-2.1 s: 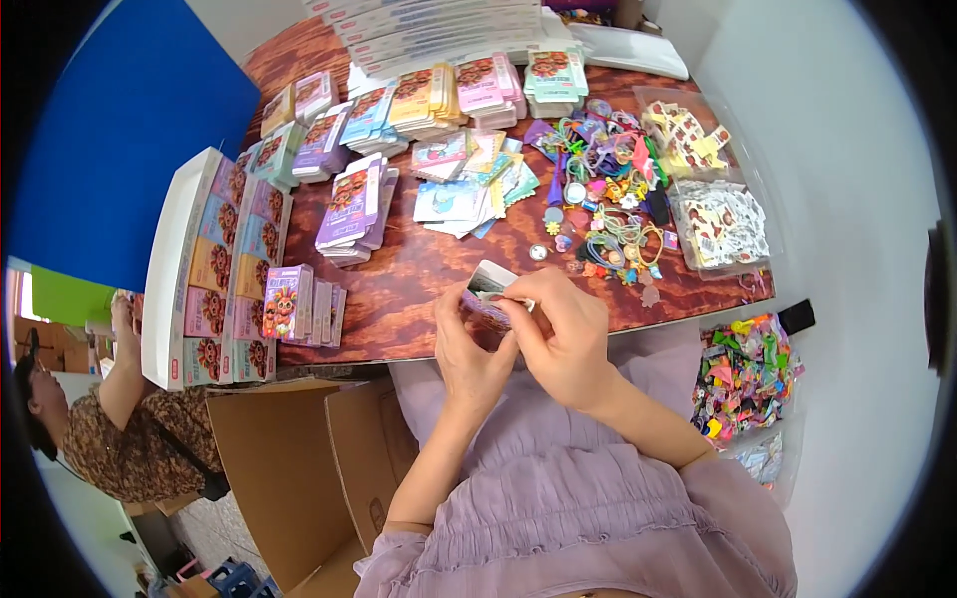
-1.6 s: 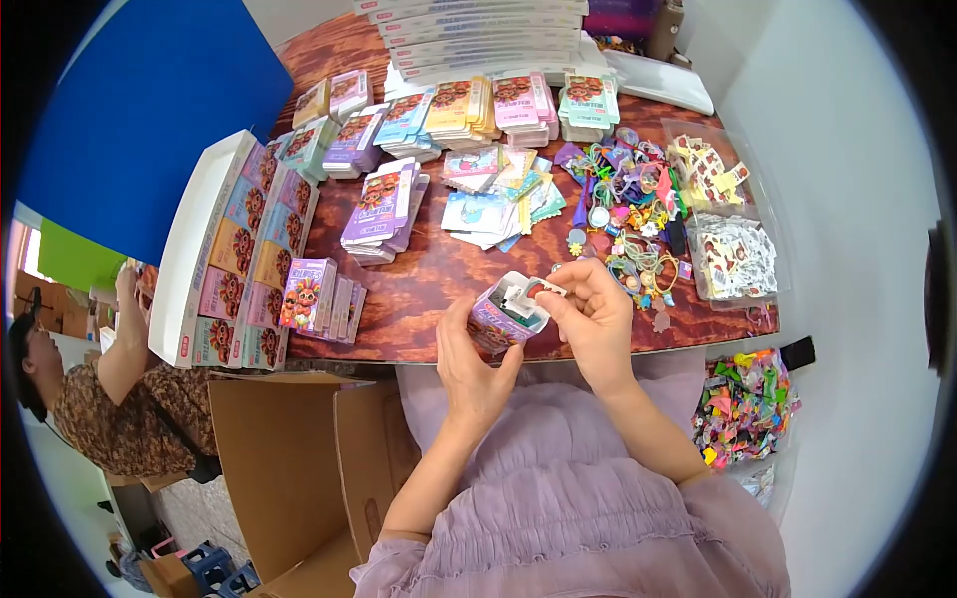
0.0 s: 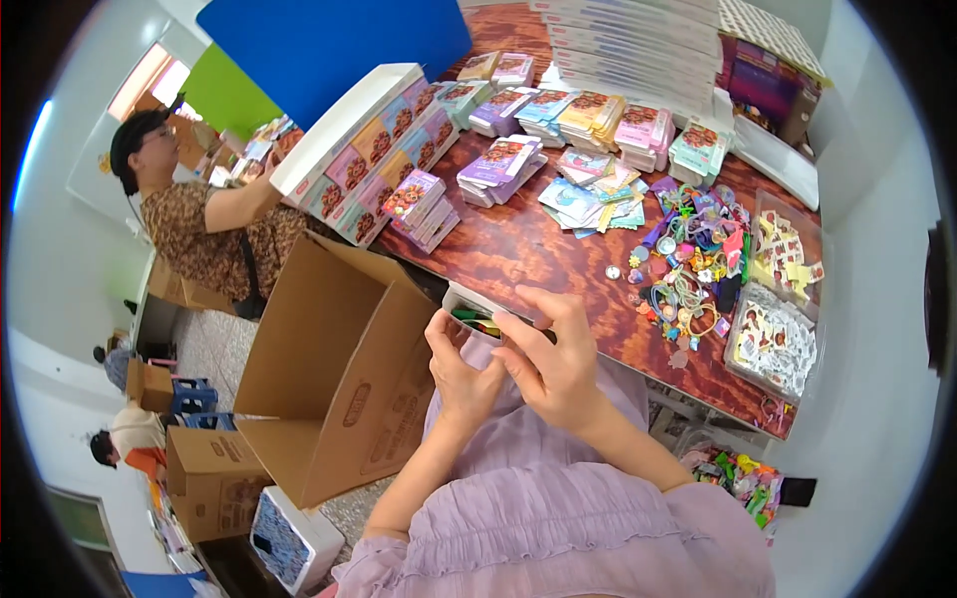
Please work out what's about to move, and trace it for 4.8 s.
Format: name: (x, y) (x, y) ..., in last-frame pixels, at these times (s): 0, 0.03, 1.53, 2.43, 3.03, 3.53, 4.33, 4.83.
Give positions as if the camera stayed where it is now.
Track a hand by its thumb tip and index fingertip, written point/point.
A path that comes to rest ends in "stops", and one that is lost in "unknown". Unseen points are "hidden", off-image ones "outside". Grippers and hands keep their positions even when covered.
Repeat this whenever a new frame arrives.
small purple printed box: (478, 318) (480, 316) (461, 251) (462, 260) (424, 273) (370, 186) (368, 175) (358, 184)
left hand: (506, 342)/(450, 304) (505, 341)/(451, 304) (454, 261)/(446, 223) (452, 266)/(447, 220) (426, 273)/(419, 233) (339, 175)/(328, 154) (354, 172)/(375, 178) (345, 188)/(366, 189)
right hand: (504, 348)/(505, 322) (501, 349)/(503, 321) (475, 240)/(470, 224) (480, 245)/(474, 236) (427, 255)/(426, 245) (372, 163)/(380, 159) (377, 181)/(392, 185) (369, 178)/(384, 185)

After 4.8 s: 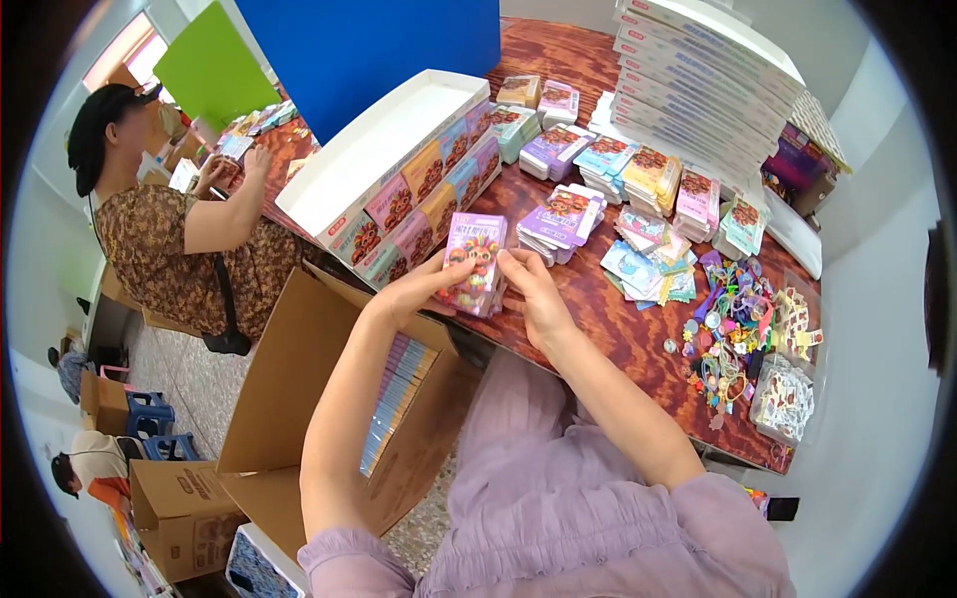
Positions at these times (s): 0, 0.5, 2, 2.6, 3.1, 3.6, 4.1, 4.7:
small purple printed box: (474, 250) (563, 314) (523, 366) (435, 386) (351, 93) (439, 40) (443, 42) (448, 46)
stack of purple boxes: (474, 274) (551, 289) (523, 336) (454, 358) (355, 111) (423, 60) (427, 64) (430, 66)
small purple printed box: hidden (472, 283) (472, 283) (455, 279) (458, 275) (488, 82) (472, 89) (480, 80)
left hand: (473, 261)/(471, 251) (583, 330)/(508, 258) (539, 383)/(445, 301) (469, 398)/(356, 319) (370, 73)/(283, 53) (456, 46)/(371, 22) (457, 52)/(384, 22) (460, 58)/(389, 23)
right hand: (505, 251)/(502, 253) (596, 245)/(565, 241) (511, 279)/(487, 294) (436, 285)/(435, 236) (459, 248)/(455, 215) (495, 35)/(489, 21) (487, 30)/(462, 26) (499, 29)/(482, 20)

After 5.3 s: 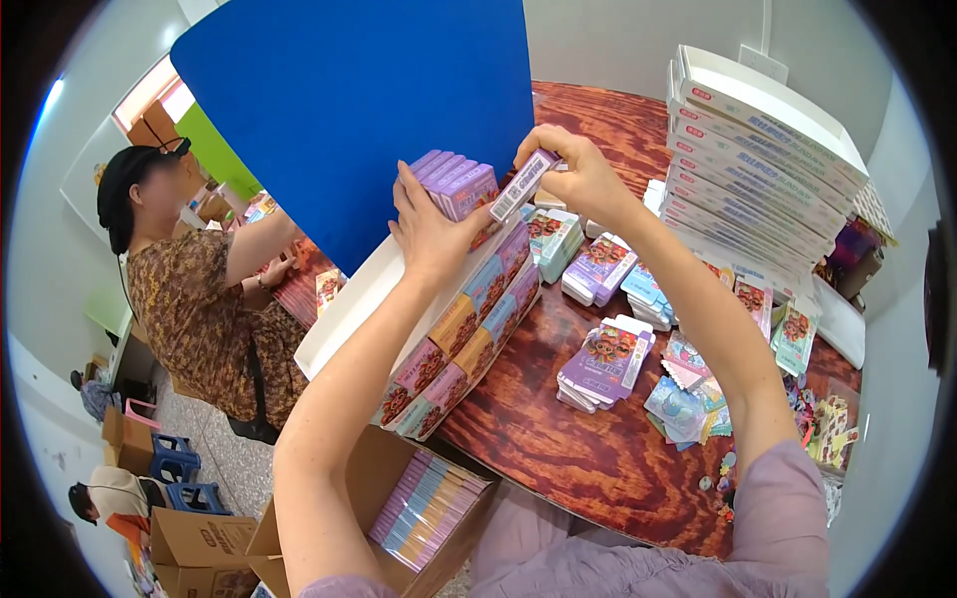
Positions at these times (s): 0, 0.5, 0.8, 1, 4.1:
small purple printed box: (523, 184) (491, 206) (469, 217) (471, 220) hidden
left hand: (492, 211)/(394, 164) (477, 245)/(391, 172) (474, 252)/(397, 185) (466, 255)/(400, 191) unknown
right hand: (542, 177)/(525, 169) (510, 191)/(486, 189) (487, 200)/(437, 171) (494, 208)/(440, 166) unknown

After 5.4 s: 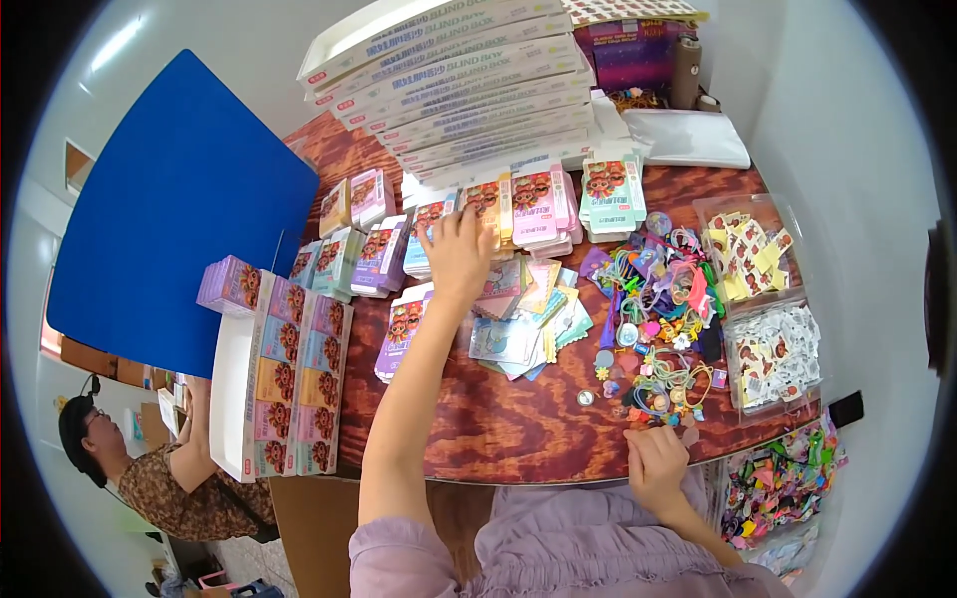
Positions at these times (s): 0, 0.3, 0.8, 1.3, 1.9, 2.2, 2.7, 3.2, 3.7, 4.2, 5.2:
stack of flat light-blue cartons: (431, 221) (429, 221) (428, 217) (425, 217) (404, 216) (401, 217) (390, 214) (411, 255) (425, 295) (451, 354) (455, 406)
left hand: (481, 230)/(463, 207) (445, 239)/(413, 210) (467, 237)/(419, 205) (456, 234)/(420, 210) (437, 226)/(412, 210) (432, 229)/(406, 209) (409, 231)/(400, 211) (446, 349)/(441, 302) (480, 450)/(455, 379) (467, 471)/(434, 410) (468, 482)/(430, 451)
right hand: (634, 445)/(632, 435) (642, 438)/(640, 428) (652, 433)/(650, 421) (652, 434)/(652, 420) (651, 431)/(649, 418) (651, 432)/(650, 418) (644, 444)/(642, 429) (881, 415)/(877, 410) (890, 463)/(886, 458) unknown

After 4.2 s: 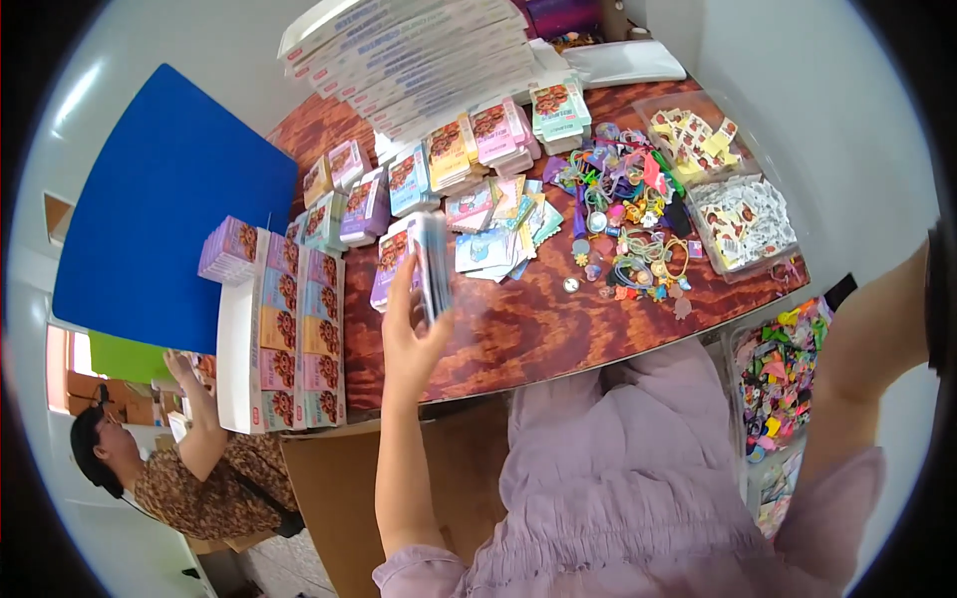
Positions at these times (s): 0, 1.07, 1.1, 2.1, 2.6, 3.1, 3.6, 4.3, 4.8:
stack of flat light-blue cartons: (432, 271) (444, 322) (445, 318) (454, 327) stops
light-blue printed box: hidden (433, 323) (433, 319) (485, 335) (551, 401) (558, 368) (574, 349) (568, 360) (573, 368)
left hand: (453, 312)/(412, 256) (462, 354)/(417, 317) (460, 352)/(414, 316) (508, 370)/(471, 332) (559, 417)/(573, 376) (547, 368)/(560, 346) (559, 360)/(540, 324) (553, 368)/(529, 324) (556, 370)/(536, 326)
right hand: (907, 232)/(873, 216) (547, 352)/(549, 349) (543, 349)/(545, 346) (492, 328)/(497, 311) (552, 384)/(558, 376) (568, 351)/(549, 329) (580, 319)/(582, 320) (567, 335)/(566, 330) (590, 350)/(577, 338)

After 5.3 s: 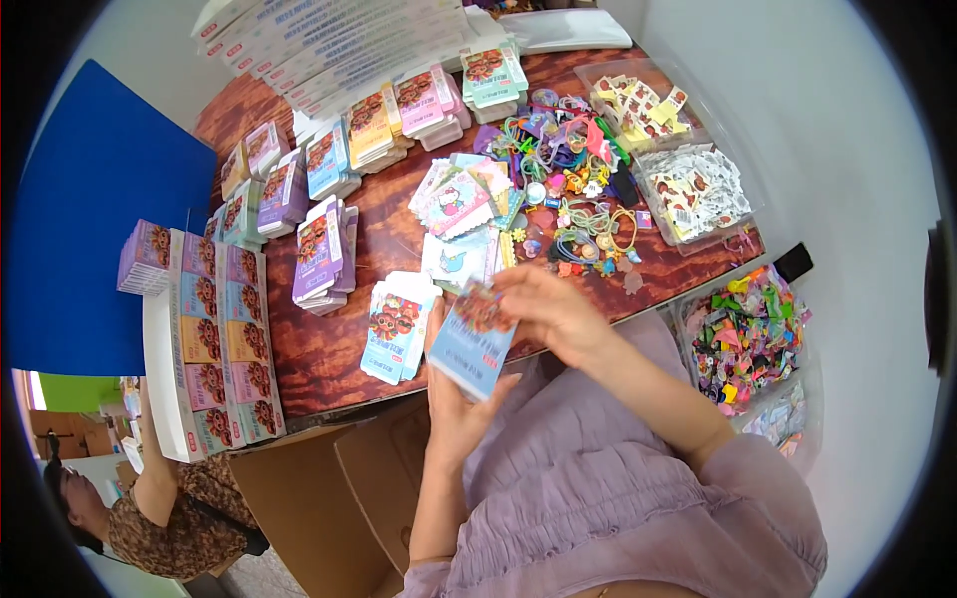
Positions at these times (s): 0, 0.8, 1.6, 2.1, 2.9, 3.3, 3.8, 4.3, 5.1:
light-blue printed box: (474, 338) (417, 338) (479, 326) (480, 321) (499, 317) (521, 321) (525, 321) (540, 315) (572, 285)
pink cartoon card: (455, 203) (452, 196) (485, 301) hidden hidden hidden hidden hidden hidden
small trinket: hidden hidden hidden hidden (576, 282) (538, 293) hidden hidden hidden
left hand: (504, 370)/(437, 310) (441, 365)/(389, 325) (497, 347)/(457, 300) (495, 350)/(455, 301) (507, 346)/(472, 294) (532, 344)/(503, 289) (537, 347)/(506, 291) (564, 336)/(524, 281) (583, 322)/(552, 261)
right hand: (508, 299)/(493, 284) (462, 193)/(461, 183) (528, 321)/(509, 291) (598, 216)/(604, 221) (578, 289)/(577, 277) (541, 305)/(531, 283) (557, 311)/(550, 292) (566, 294)/(574, 281) (706, 206)/(720, 199)

